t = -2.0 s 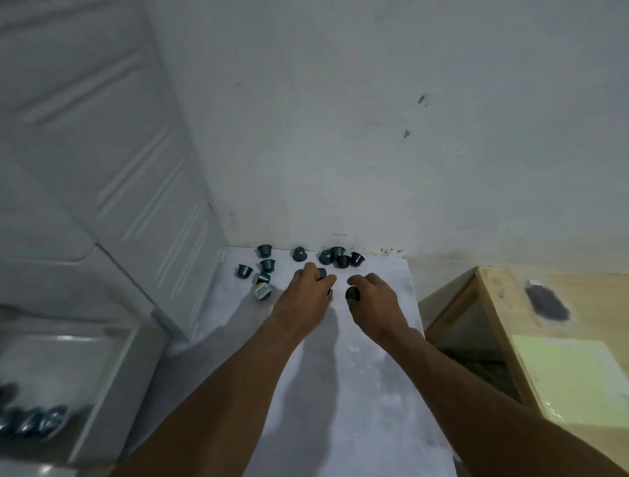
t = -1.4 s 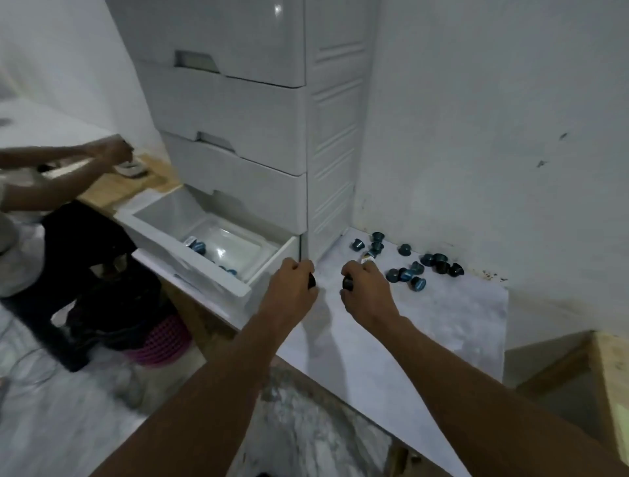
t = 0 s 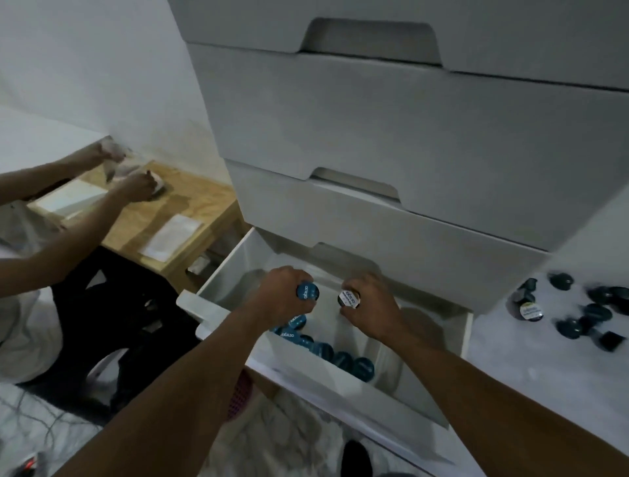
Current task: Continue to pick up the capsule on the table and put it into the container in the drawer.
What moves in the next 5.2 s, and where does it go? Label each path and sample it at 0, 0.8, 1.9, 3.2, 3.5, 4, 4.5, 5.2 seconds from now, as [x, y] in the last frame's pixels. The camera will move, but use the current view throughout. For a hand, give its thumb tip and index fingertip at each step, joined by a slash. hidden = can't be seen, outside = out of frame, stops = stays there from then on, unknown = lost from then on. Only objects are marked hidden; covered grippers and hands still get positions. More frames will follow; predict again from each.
teal capsule with blue lid: [308, 291] [316, 302] [313, 326] hidden hidden [313, 327] stops
dark capsule with white lid: [349, 298] [340, 318] [330, 334] hidden hidden [332, 337] stops
left hand: [314, 298]/[311, 277] [313, 313]/[326, 297] [313, 322]/[322, 318] [400, 367]/[407, 358] [530, 423]/[547, 420] outside [622, 332]/[620, 326] [582, 328]/[578, 316]
right hand: [341, 309]/[343, 289] [331, 327]/[338, 305] [327, 332]/[333, 324] [517, 456]/[558, 428] outside outside outside [622, 338]/[615, 330]

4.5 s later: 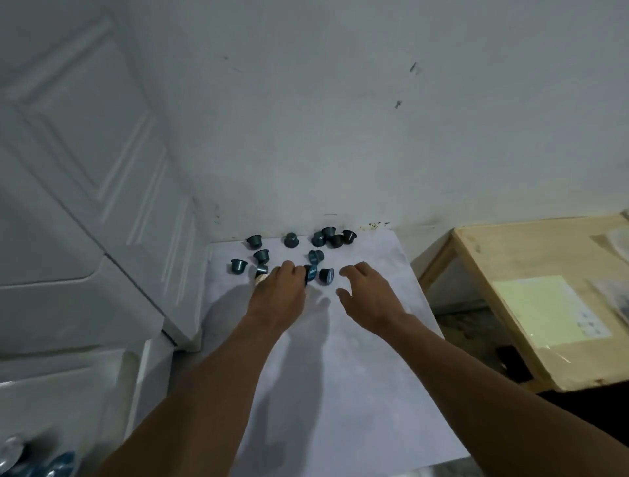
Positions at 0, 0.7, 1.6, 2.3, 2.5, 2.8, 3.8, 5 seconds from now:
teal capsule with blue lid: hidden hidden [305, 284] [176, 461] outside outside outside [38, 430]
teal capsule with blue lid: [326, 276] [325, 275] [341, 282] [266, 380] [156, 440] outside [56, 409] [74, 424]
left hand: [297, 279]/[299, 273] [301, 277]/[299, 267] [306, 289]/[309, 275] [209, 457]/[174, 449] outside outside outside [23, 429]/[44, 406]
right hand: [339, 287]/[342, 268] [325, 272]/[323, 267] [343, 286]/[339, 274] [266, 405]/[251, 364] outside/[137, 429] outside [37, 433]/[42, 405] [66, 424]/[66, 422]

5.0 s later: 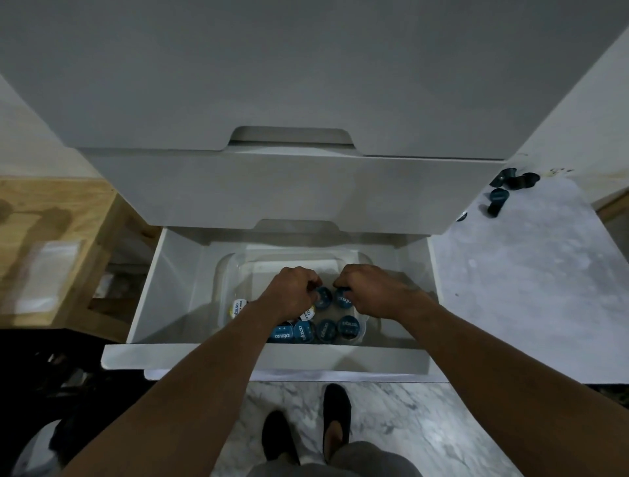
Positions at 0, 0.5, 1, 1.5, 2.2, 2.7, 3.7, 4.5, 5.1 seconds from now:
teal capsule with blue lid: [494, 208] [494, 208] [494, 208] [494, 208] [494, 208] [494, 208] [493, 210] [473, 216] [484, 220]
left hand: [316, 293]/[321, 281] [319, 304]/[324, 294] [310, 285]/[311, 270] [286, 281]/[287, 254] [497, 329]/[495, 296] [625, 293]/[610, 266] [478, 211]/[473, 211] [469, 226]/[464, 212] [479, 215]/[469, 198]
right hand: [348, 295]/[342, 295] [347, 302]/[339, 300] [343, 285]/[337, 273] [354, 289]/[364, 270] [577, 350]/[585, 328] outside [522, 209]/[517, 203] [500, 205]/[494, 203] [509, 214]/[499, 198]

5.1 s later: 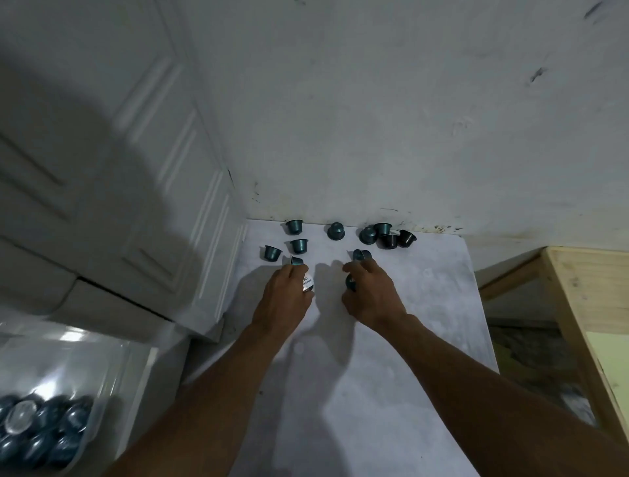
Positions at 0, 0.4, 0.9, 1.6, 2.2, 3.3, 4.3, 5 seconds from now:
teal capsule with white lid: [307, 282] [310, 306] outside outside outside outside outside outside
teal capsule with blue lid: [351, 282] [354, 292] [284, 394] outside outside [29, 364] [3, 371] outside
left hand: [311, 289]/[304, 265] [324, 318]/[310, 290] outside outside outside outside outside outside
right hand: [349, 289]/[347, 266] [349, 316]/[354, 285] [284, 462]/[276, 417] outside outside outside/[6, 350] outside outside

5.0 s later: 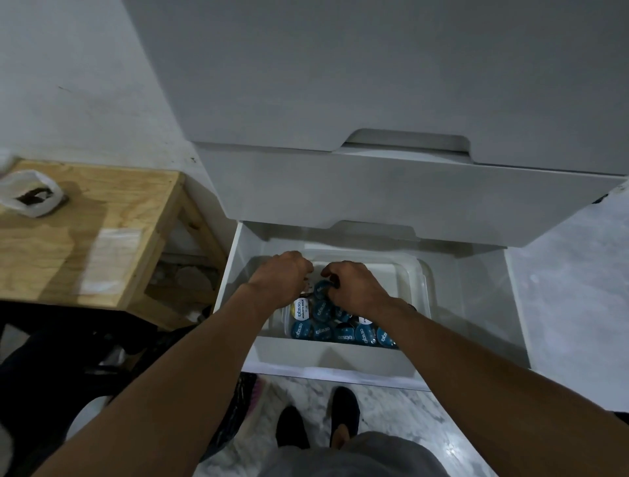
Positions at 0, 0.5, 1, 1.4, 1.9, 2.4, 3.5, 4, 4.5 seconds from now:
teal capsule with white lid: [491, 208] [491, 208] [491, 208] [491, 208] [491, 208] [491, 208] [493, 202] [513, 204] [537, 206]
teal capsule with white lid: [506, 214] [506, 214] [506, 214] [506, 214] [506, 214] [506, 214] [505, 218] [517, 221] [555, 219]
left hand: [306, 280]/[311, 264] [304, 271]/[297, 258] [369, 317]/[366, 289] [576, 351]/[567, 329] outside [611, 249]/[589, 239] [499, 215]/[495, 209] [510, 204]/[496, 199] [546, 211]/[536, 192]
right hand: [329, 290]/[323, 270] [350, 277]/[353, 254] [486, 343]/[497, 318] outside outside outside [522, 217]/[512, 214] [528, 218]/[523, 210] [569, 223]/[559, 202]

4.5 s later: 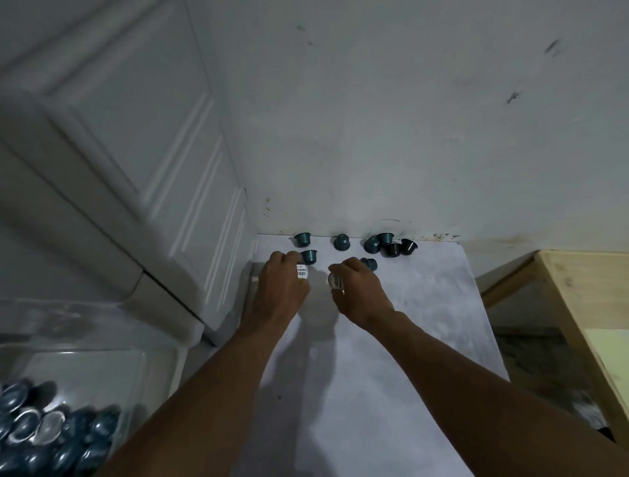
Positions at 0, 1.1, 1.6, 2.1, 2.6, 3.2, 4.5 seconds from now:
teal capsule with white lid: [301, 271] outside outside outside [9, 381] [37, 382] [37, 394]
teal capsule with white lid: [335, 281] [167, 460] [1, 471] [34, 396] [71, 378] [76, 379] [67, 391]
left hand: [304, 279]/[298, 256] outside outside outside outside/[20, 366] [23, 408]/[45, 372] outside
right hand: [335, 290]/[330, 264] outside/[142, 458] outside outside/[18, 383] [50, 404]/[60, 367] [51, 401]/[66, 368] [55, 374]/[77, 351]

